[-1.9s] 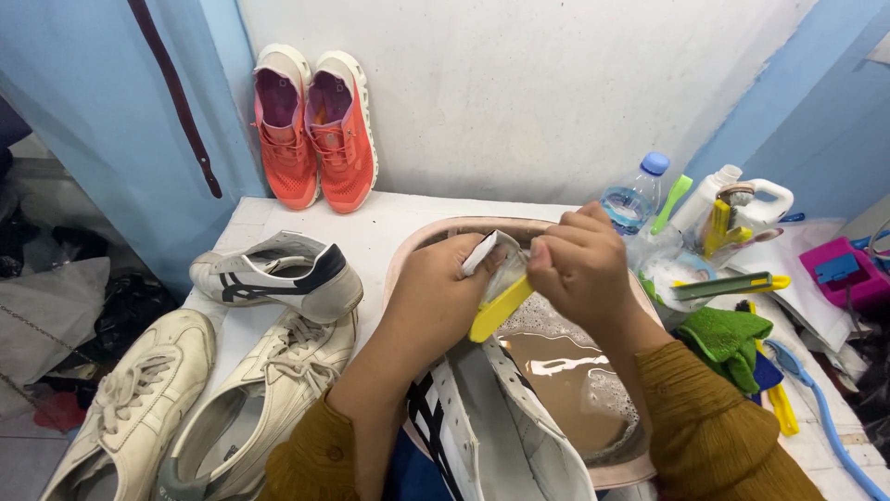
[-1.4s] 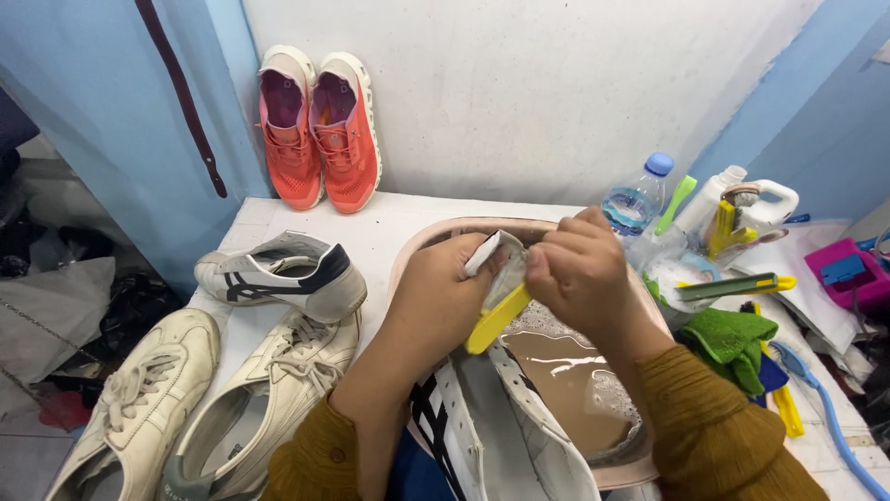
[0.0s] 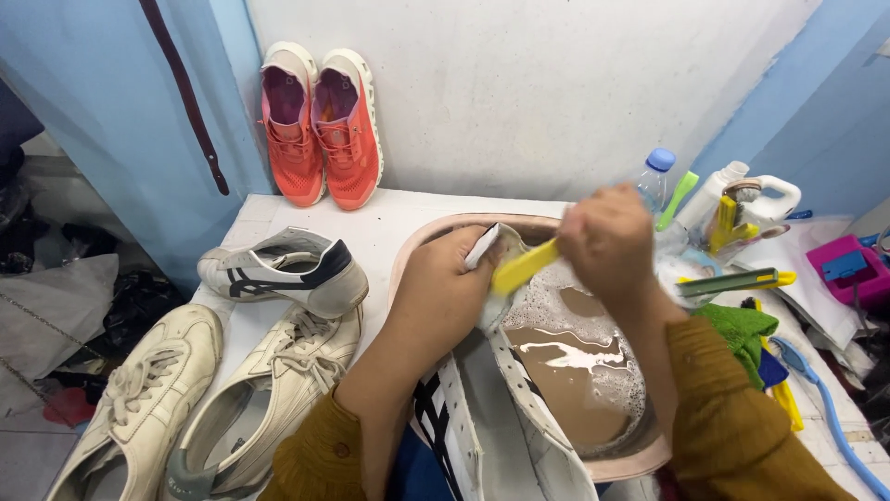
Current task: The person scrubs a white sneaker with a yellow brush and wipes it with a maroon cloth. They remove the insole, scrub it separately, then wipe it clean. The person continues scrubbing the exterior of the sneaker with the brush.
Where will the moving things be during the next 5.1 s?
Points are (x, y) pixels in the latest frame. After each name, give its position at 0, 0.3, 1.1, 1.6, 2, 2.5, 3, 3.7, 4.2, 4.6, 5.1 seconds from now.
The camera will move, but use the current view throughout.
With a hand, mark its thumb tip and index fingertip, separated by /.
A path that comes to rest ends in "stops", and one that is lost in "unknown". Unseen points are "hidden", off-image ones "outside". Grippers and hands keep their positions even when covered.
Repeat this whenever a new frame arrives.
white sneaker with black stripes: (492, 406) (492, 409) (491, 404) (483, 402) (475, 424) (482, 441) (492, 454) outside outside outside outside
yellow scrub brush: (534, 260) (512, 301) (525, 288) (760, 227) (745, 252) (687, 270) (628, 215) (577, 400) (622, 427) (631, 422) (633, 406)
left hand: (503, 240)/(509, 243) (500, 234)/(507, 241) (506, 244)/(514, 242) (448, 242)/(458, 235) (363, 258)/(426, 242) (409, 340)/(415, 332) (389, 300)/(422, 275) (418, 403)/(487, 350) (478, 405)/(540, 365) (492, 404)/(549, 372) (559, 438)/(663, 393)
right hand: (575, 204)/(589, 240) (558, 227)/(570, 251) (564, 223)/(576, 263) (810, 222)/(794, 234) (812, 252)/(769, 251) (733, 267)/(713, 275) (680, 193)/(693, 232) (606, 401)/(634, 455) (684, 406)/(703, 467) (675, 397)/(673, 442) (655, 350)/(655, 392)

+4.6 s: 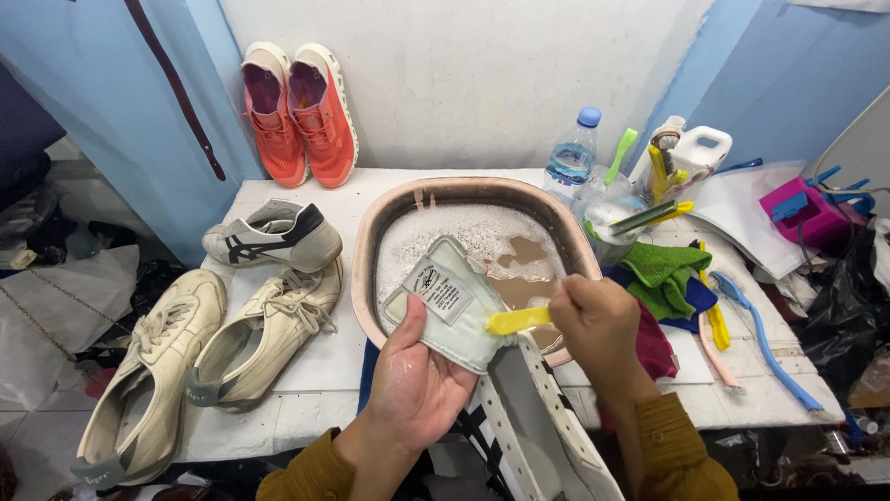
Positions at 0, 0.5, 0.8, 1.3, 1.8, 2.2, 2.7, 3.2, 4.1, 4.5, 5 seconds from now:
white sneaker with black stripes: (515, 411) (526, 410) (526, 405) (523, 395) (519, 394) (523, 403) (505, 396) (506, 382) (511, 389) stops
yellow scrub brush: (531, 319) (524, 301) (520, 290) (531, 250) (510, 254) (504, 253) (645, 178) (628, 192) (490, 261) (507, 247) (512, 293)
left hand: (411, 300)/(462, 282) (431, 297)/(515, 271) (435, 298)/(495, 269) (470, 310)/(494, 294) (481, 302)/(492, 286) (489, 305)/(502, 313) (469, 297)/(489, 289) (469, 292)/(482, 267) (468, 281)/(475, 257) (467, 290)/(478, 273) (423, 263)/(488, 237)
right hand: (563, 297)/(562, 331) (543, 260)/(546, 293) (580, 262)/(574, 304) (564, 254)/(562, 291) (556, 247)/(562, 287) (539, 254)/(541, 292) (676, 183)/(676, 170) (660, 189)/(660, 200) (537, 240)/(550, 289) (536, 243)/(537, 290) (568, 240)/(573, 287)

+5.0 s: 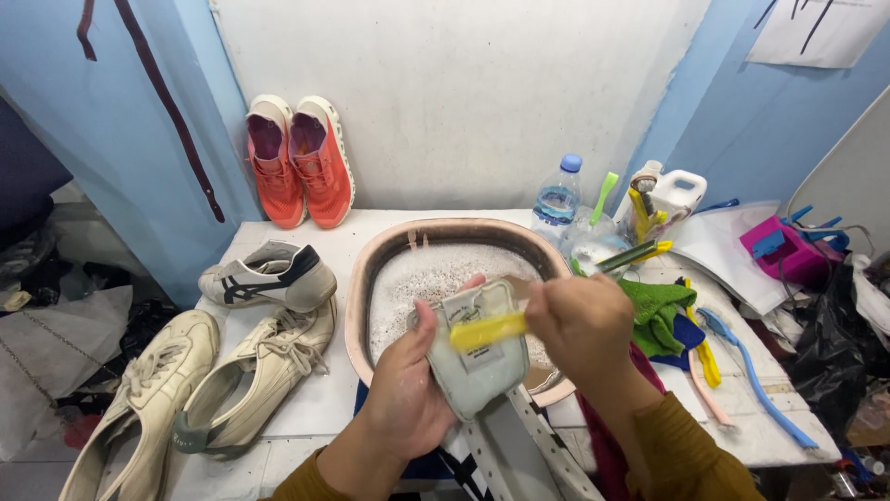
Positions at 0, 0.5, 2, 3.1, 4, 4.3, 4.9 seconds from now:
yellow scrub brush: (501, 327) (496, 356) (510, 327) (526, 339) (512, 338) (494, 386) (560, 293)
left hand: (414, 298)/(477, 273) (435, 282)/(500, 272) (432, 290)/(496, 272) (426, 293)/(497, 280) (432, 301)/(502, 283) (434, 301)/(509, 291) (424, 294)/(495, 280)
right hand: (552, 275)/(560, 321) (536, 298)/(551, 333) (563, 278)/(564, 321) (581, 291)/(580, 333) (569, 289)/(573, 335) (527, 337)/(557, 373) (602, 282)/(606, 322)

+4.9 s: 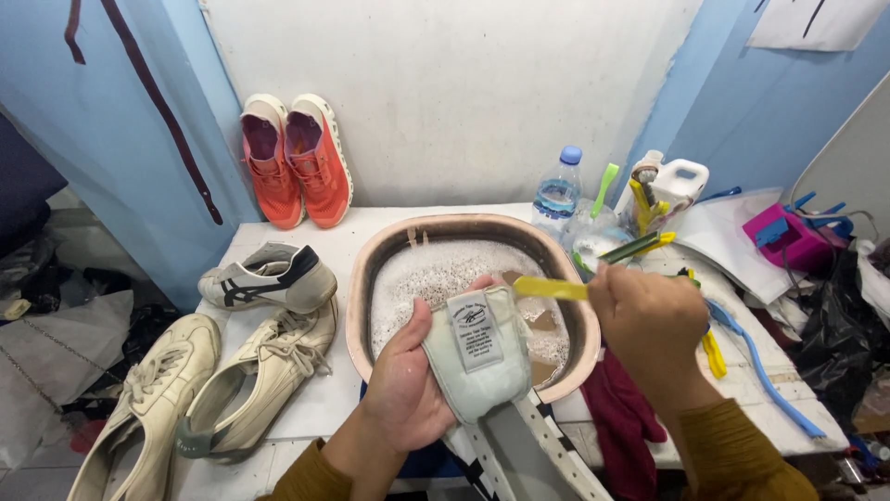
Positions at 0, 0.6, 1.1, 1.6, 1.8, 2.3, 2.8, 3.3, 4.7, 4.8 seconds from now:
white sneaker with black stripes: (501, 434) (521, 436) (513, 432) (528, 434) (530, 436) (529, 441) (530, 443) stops
yellow scrub brush: (563, 289) (612, 247) (630, 211) (561, 306) (578, 301) (571, 317) (570, 325) (566, 338) (546, 364) (589, 322)
left hand: (426, 294)/(498, 277) (518, 362)/(472, 282) (480, 308)/(508, 311) (506, 303)/(520, 340) (518, 314)/(516, 357) (522, 328)/(541, 357) (529, 324)/(517, 363) (528, 325)/(505, 364) (534, 335)/(525, 377) (522, 328)/(527, 370)
right hand: (606, 278)/(611, 318) (657, 238)/(636, 243) (667, 217)/(672, 222) (604, 267)/(615, 307) (604, 272)/(609, 308) (594, 278)/(601, 309) (593, 278)/(608, 314) (595, 287)/(611, 326) (571, 316)/(589, 343) (619, 301)/(626, 336)

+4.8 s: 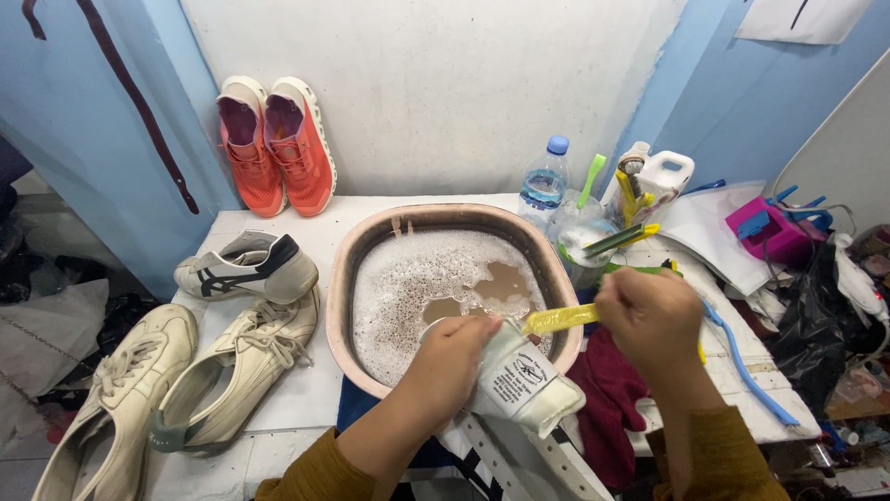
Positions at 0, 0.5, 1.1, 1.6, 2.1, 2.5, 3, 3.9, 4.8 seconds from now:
white sneaker with black stripes: (512, 445) (487, 386) (487, 416) (488, 401) (489, 401) (487, 401) (480, 417) (406, 473) outside
yellow scrub brush: (573, 316) (579, 414) (559, 392) (527, 297) (524, 267) (529, 258) (683, 310) hidden (668, 362)
maroon cloth: (609, 401) (609, 401) (609, 401) (609, 401) (609, 401) (609, 401) (609, 401) (663, 411) outside
left hand: (505, 323)/(510, 365) (405, 242)/(453, 220) (429, 273)/(487, 271) (423, 270)/(488, 286) (430, 273)/(499, 277) (434, 278)/(491, 275) (394, 299)/(456, 279) (314, 378)/(377, 337) outside/(488, 425)
right hand: (603, 295)/(609, 330) (573, 482)/(564, 413) (587, 378)/(569, 367) (557, 299)/(552, 333) (566, 258)/(557, 290) (557, 259)/(552, 291) (710, 323)/(712, 328) (626, 344)/(615, 342) (422, 392)/(451, 420)

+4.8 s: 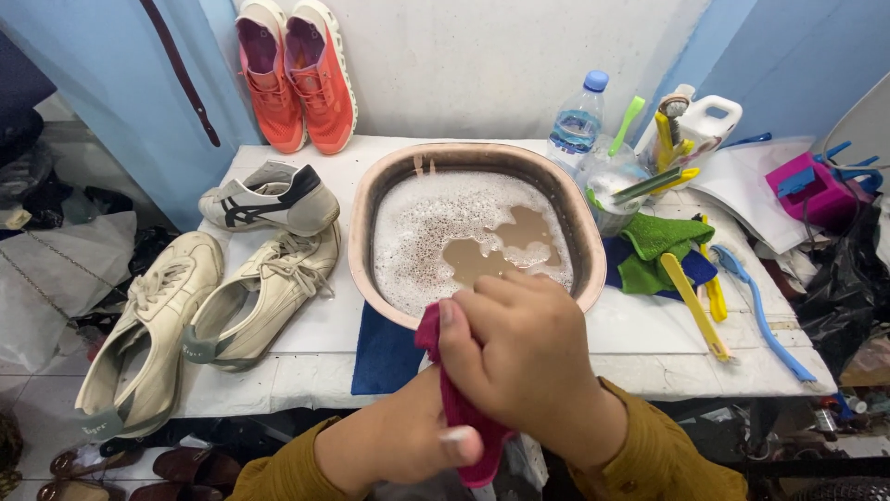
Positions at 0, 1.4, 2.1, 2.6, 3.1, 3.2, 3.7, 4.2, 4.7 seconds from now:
white sneaker with black stripes: (494, 466) (469, 412) (468, 331) (461, 399) (467, 404) (462, 408) (433, 373) (403, 337) (467, 257)
maroon cloth: (462, 397) (601, 310) (446, 383) (545, 411) (619, 342) stops
left hand: (455, 436)/(511, 349) (409, 318)/(499, 328) (390, 297)/(474, 276) (384, 294)/(464, 269) (371, 295)/(456, 268) (361, 297)/(445, 262) (268, 412)/(89, 323) (315, 404)/(415, 321) (403, 392)/(474, 331)
right hand: (450, 307)/(477, 338) (620, 266)/(602, 274) (454, 421)/(421, 389) (589, 411)/(559, 403) (636, 366)/(646, 350) (588, 393)/(576, 368) (516, 394)/(540, 426) (491, 353)/(505, 389) (524, 303)/(510, 308)

